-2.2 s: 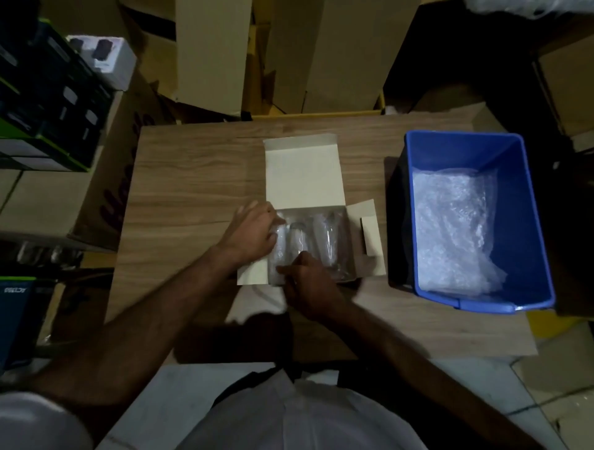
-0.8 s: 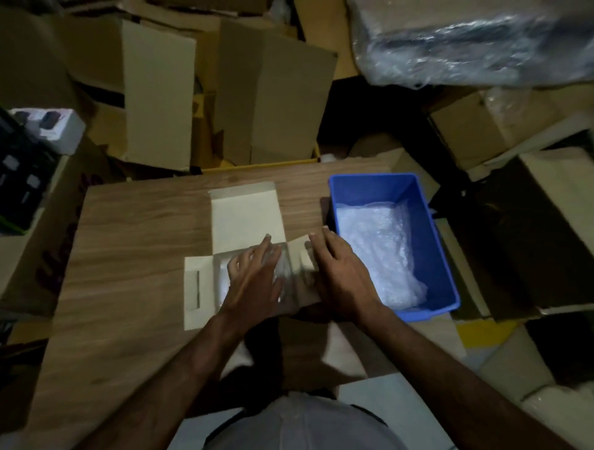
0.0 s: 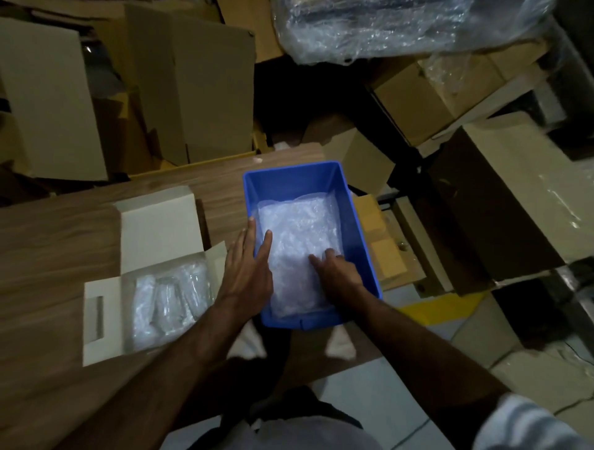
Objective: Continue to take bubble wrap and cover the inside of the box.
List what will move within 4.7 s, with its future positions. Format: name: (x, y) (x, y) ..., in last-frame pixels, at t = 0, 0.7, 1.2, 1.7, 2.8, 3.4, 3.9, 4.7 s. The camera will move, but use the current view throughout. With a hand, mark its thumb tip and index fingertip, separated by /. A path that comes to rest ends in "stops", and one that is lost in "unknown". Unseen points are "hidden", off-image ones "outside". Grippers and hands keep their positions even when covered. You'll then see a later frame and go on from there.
clear bubble wrap sheet: (299, 255) (299, 261) (290, 266) (156, 287) (112, 323) (101, 347) (92, 332) (101, 346)
left hand: (264, 272)/(266, 233) (269, 272)/(270, 229) (279, 246)/(271, 204) (122, 283)/(138, 246) (64, 351)/(64, 303) (37, 373)/(50, 345) (66, 325)/(84, 313) (65, 351)/(82, 321)
right hand: (323, 269)/(313, 254) (329, 261)/(321, 246) (314, 241)/(306, 222) (184, 247)/(178, 236) (156, 305)/(153, 268) (120, 313)/(129, 286) (102, 309)/(123, 299) (118, 315)/(126, 303)

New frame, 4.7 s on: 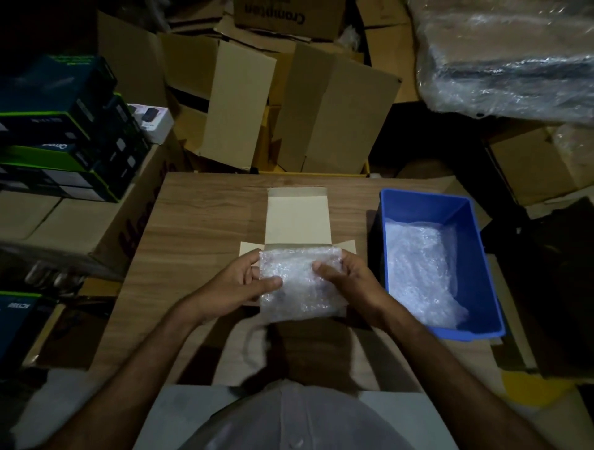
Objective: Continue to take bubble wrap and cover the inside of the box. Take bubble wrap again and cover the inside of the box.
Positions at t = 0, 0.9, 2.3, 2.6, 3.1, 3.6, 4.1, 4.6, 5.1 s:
clear bubble wrap sheet: (301, 283) (292, 292) (306, 272) stops
clear bubble wrap sheet: (420, 272) (420, 272) (420, 272) (420, 272) (420, 272) (420, 272) (420, 272) (418, 270) (435, 269)
left hand: (278, 278)/(287, 261) (277, 278)/(287, 276) (294, 275)/(300, 257) (297, 273)/(302, 252) (293, 268)/(297, 252) (359, 274)/(359, 249) (394, 281)/(395, 252) (389, 279)/(399, 247) (411, 302)/(414, 245)
right hand: (316, 264)/(312, 259) (315, 292)/(313, 285) (298, 295)/(302, 277) (302, 300)/(302, 293) (311, 292)/(309, 278) (390, 283)/(397, 253) (435, 319)/(429, 272) (432, 290)/(422, 273) (460, 271)/(453, 252)

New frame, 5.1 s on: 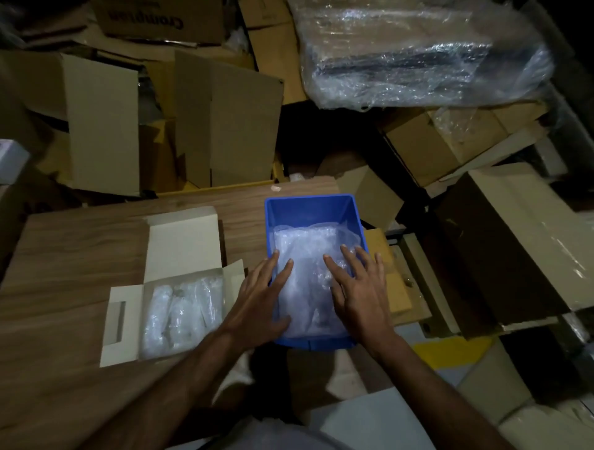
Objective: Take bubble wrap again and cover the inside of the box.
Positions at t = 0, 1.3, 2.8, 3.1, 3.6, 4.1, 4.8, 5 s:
clear bubble wrap sheet: (308, 281) (134, 342) (145, 337) (134, 336) (132, 353) (137, 344) (137, 356) (147, 346)
left hand: (294, 319)/(290, 258) (103, 281)/(113, 278) (119, 334)/(144, 307) (118, 331)/(111, 296) (120, 349)/(119, 337) (111, 333)/(127, 306) (122, 340)/(129, 314) (125, 331)/(142, 327)
right hand: (334, 278)/(330, 257) (164, 304)/(172, 295) (175, 240)/(146, 262) (163, 315)/(174, 305) (158, 339)/(161, 338) (166, 324)/(169, 300) (161, 345)/(165, 328) (185, 329)/(172, 326)

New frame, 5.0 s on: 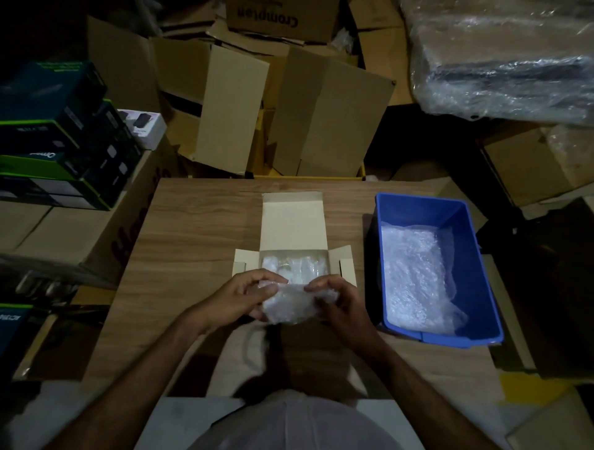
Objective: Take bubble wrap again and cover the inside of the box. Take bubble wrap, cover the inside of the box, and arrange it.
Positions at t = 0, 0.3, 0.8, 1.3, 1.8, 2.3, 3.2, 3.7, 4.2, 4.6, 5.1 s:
clear bubble wrap sheet: (294, 302) (293, 288) (294, 282) (297, 282) (296, 281) (301, 273) (298, 278) stops
clear bubble wrap sheet: (419, 277) (419, 277) (419, 277) (419, 277) (419, 277) (419, 277) (419, 277) (421, 274) (428, 277) (449, 287) (355, 268)
left hand: (276, 285)/(285, 285) (278, 282)/(287, 268) (293, 267)/(294, 263) (288, 283)/(295, 266) (285, 287)/(285, 274) (296, 284)/(300, 264) (384, 286)/(389, 253) (387, 285)/(391, 250) (394, 291)/(399, 243) (426, 260)/(434, 238) (338, 240)/(342, 226)
right hand: (319, 295)/(311, 290) (305, 303)/(304, 292) (296, 299)/(294, 288) (297, 306)/(296, 286) (298, 306)/(299, 299) (327, 297)/(325, 272) (421, 305)/(413, 277) (422, 283)/(416, 282) (437, 291)/(428, 270) (456, 278)/(444, 259) (382, 256)/(370, 231)

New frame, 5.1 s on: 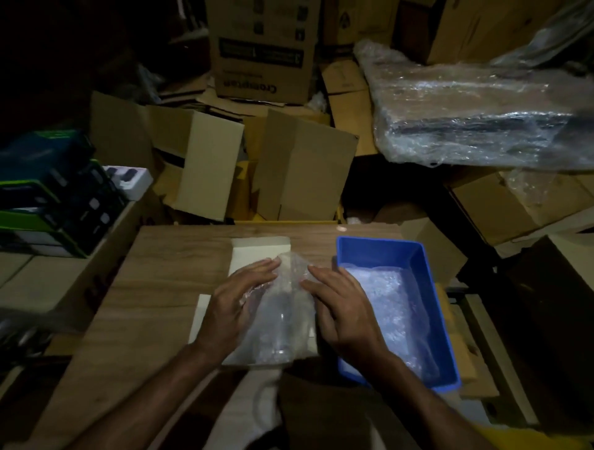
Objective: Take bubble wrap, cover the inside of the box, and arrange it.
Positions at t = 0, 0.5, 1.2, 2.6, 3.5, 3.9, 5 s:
clear bubble wrap sheet: (277, 313) (219, 316) (211, 340) (192, 342) (233, 342) (260, 324) (285, 316)
left hand: (268, 285)/(276, 272) (198, 302)/(195, 288) (187, 325)/(182, 291) (158, 346)/(175, 315) (209, 326)/(222, 323) (254, 306)/(262, 297) (272, 325)/(280, 303)
right hand: (317, 299)/(305, 275) (256, 296)/(250, 307) (251, 347)/(244, 317) (224, 342)/(224, 318) (259, 351)/(252, 347) (277, 349)/(269, 330) (278, 347)/(278, 329)

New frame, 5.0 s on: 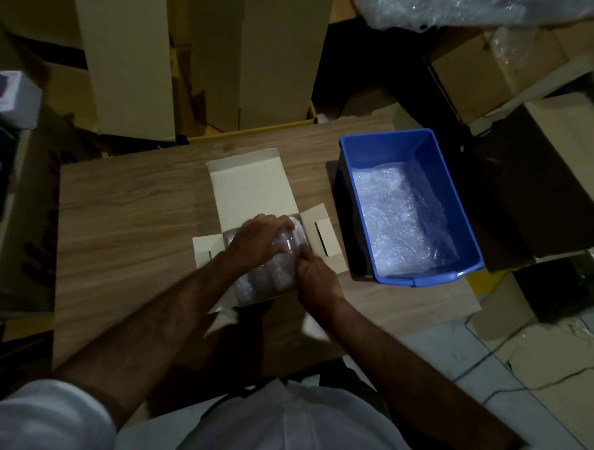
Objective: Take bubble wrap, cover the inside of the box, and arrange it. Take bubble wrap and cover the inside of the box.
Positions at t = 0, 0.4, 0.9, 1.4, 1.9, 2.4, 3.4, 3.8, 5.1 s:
clear bubble wrap sheet: (395, 220) (395, 220) (395, 220) (395, 220) (395, 220) (395, 220) (395, 220) (384, 218) (367, 241)
left hand: (288, 251)/(290, 227) (287, 246)/(298, 221) (275, 258)/(296, 222) (270, 265)/(279, 239) (275, 263)/(285, 231) (275, 266)/(282, 230) (375, 227)/(366, 196) (368, 237)/(374, 201) (352, 210)/(372, 175)
right hand: (302, 271)/(295, 253) (293, 274)/(296, 247) (284, 262)/(294, 254) (282, 270)/(303, 245) (276, 278)/(303, 245) (284, 279)/(299, 243) (400, 245)/(407, 210) (412, 250)/(397, 225) (427, 213)/(415, 193)

